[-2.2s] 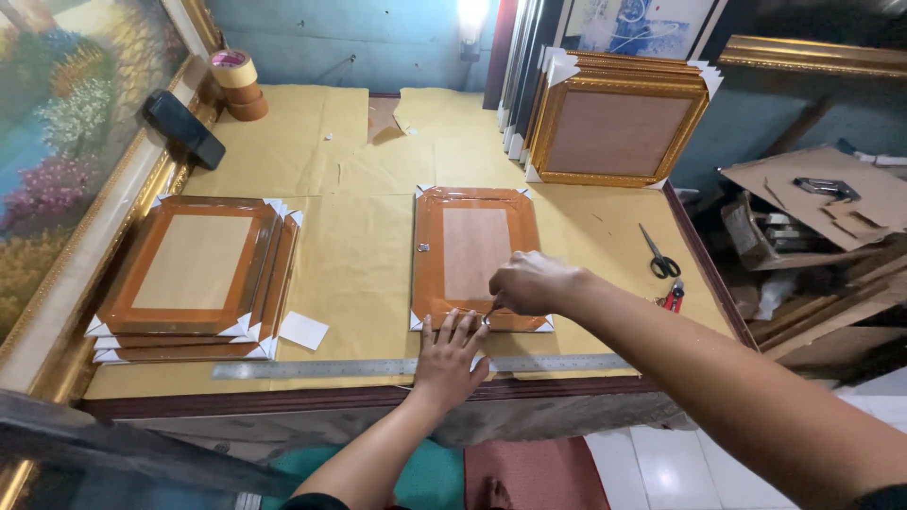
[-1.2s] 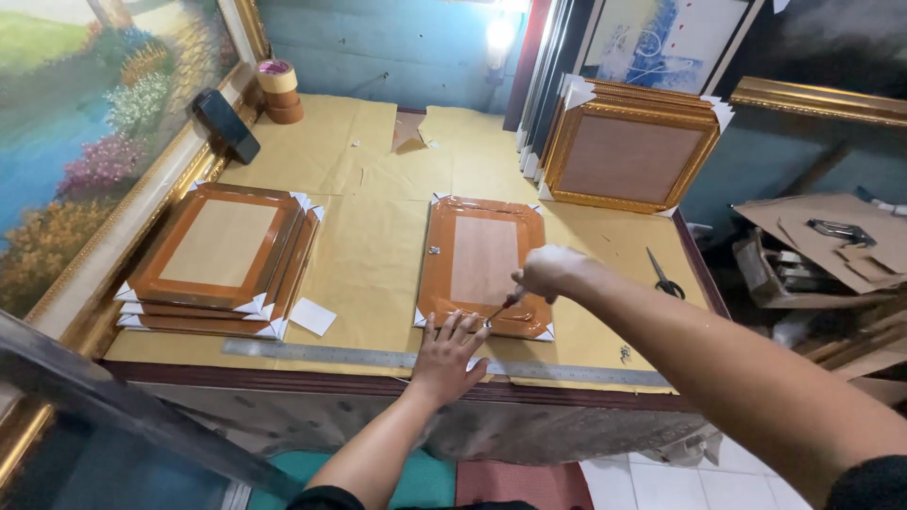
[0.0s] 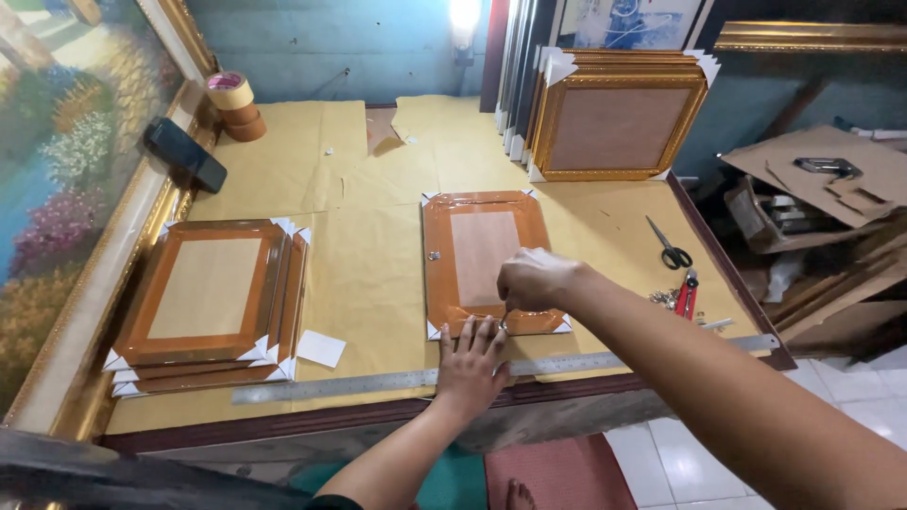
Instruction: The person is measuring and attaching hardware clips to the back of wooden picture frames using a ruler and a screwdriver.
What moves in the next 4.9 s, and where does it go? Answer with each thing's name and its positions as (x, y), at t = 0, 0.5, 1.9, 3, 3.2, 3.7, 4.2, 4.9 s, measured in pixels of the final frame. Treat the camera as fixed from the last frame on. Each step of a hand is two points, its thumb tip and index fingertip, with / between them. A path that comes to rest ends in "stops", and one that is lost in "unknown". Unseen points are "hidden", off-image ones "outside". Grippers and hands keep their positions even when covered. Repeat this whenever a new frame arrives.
right hand: (510, 307)/(509, 302) (522, 306)/(515, 316) (507, 305)/(509, 305) (513, 296)/(516, 306) (513, 279)/(542, 294) (508, 308)/(521, 301) (508, 306)/(518, 308) (519, 293)/(540, 296)

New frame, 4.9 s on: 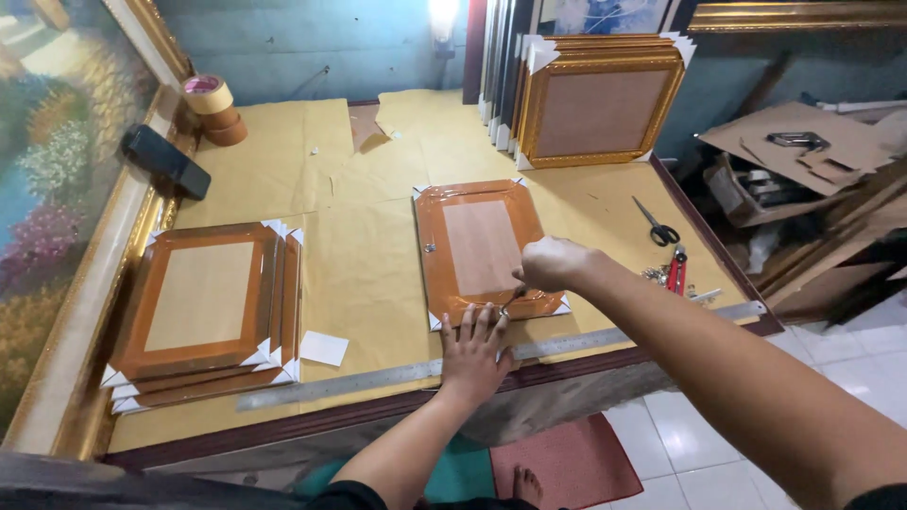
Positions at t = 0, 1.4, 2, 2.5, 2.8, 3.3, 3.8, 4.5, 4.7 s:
orange-taped picture frame with hanger clips: (485, 251) (485, 251) (481, 247) (483, 220) (489, 212) (439, 179) (468, 252) stops
screwdriver with red and gray handle: (519, 292) (587, 270) (587, 294) (587, 294) (587, 294) (587, 294) (574, 275) (543, 286) (533, 290)
left hand: (509, 350)/(506, 318) (512, 325)/(494, 293) (444, 310)/(417, 306) (414, 242)/(414, 250) (396, 223)/(399, 231) (393, 166)/(427, 187) (436, 282)/(434, 266) (498, 332)/(499, 301) (500, 340)/(503, 306)
right hand: (516, 273)/(537, 276) (580, 303)/(584, 270) (482, 341)/(461, 287) (472, 280)/(456, 240) (470, 253)/(458, 228) (474, 247)/(472, 219) (548, 296)/(540, 274) (550, 282)/(541, 275) (536, 282)/(527, 280)

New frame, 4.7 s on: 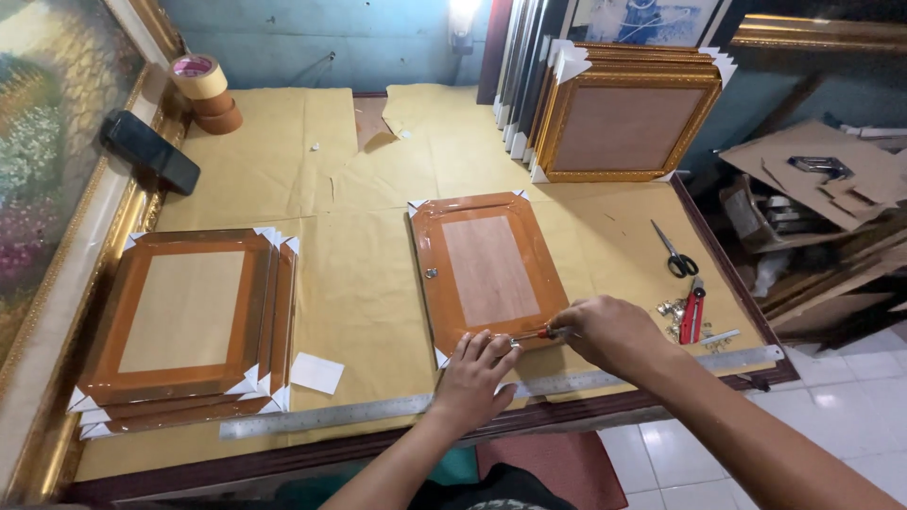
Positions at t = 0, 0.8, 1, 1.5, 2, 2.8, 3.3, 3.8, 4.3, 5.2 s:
screwdriver with red and gray handle: (553, 333) (542, 335) (544, 336) (526, 334) (535, 326) (537, 331) (534, 333) (525, 335) (539, 334) (600, 352)
right hand: (563, 336)/(551, 330) (551, 332)/(537, 335) (556, 333)/(538, 336) (512, 329)/(533, 349) (556, 317)/(538, 326) (560, 324)/(544, 334) (528, 330)/(530, 334) (526, 338)/(527, 345) (562, 337)/(524, 321) (606, 372)/(597, 370)

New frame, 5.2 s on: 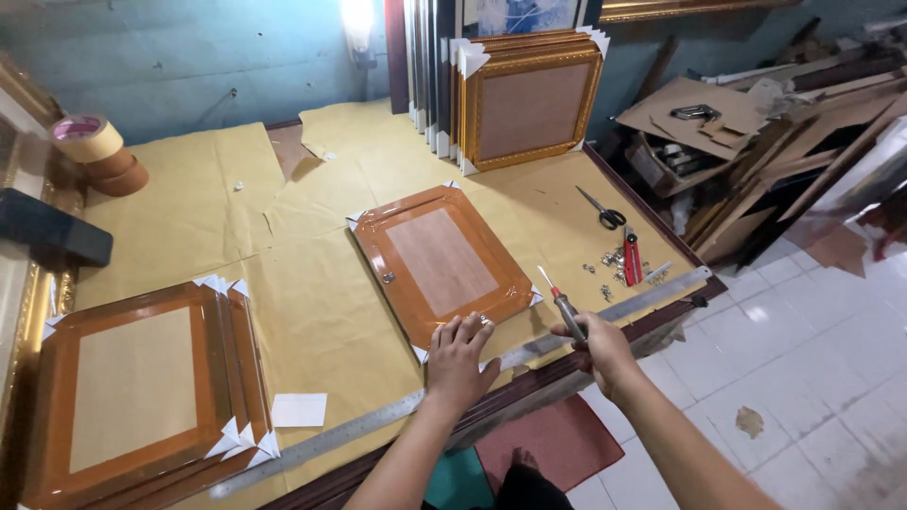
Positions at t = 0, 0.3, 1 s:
screwdriver with red and gray handle: (564, 306) (561, 280) (551, 247)
left hand: (497, 365)/(491, 328) (501, 348)/(492, 330) (436, 295)/(407, 293)
right hand: (574, 321)/(566, 324) (567, 309)/(576, 288) (528, 307)/(522, 262)

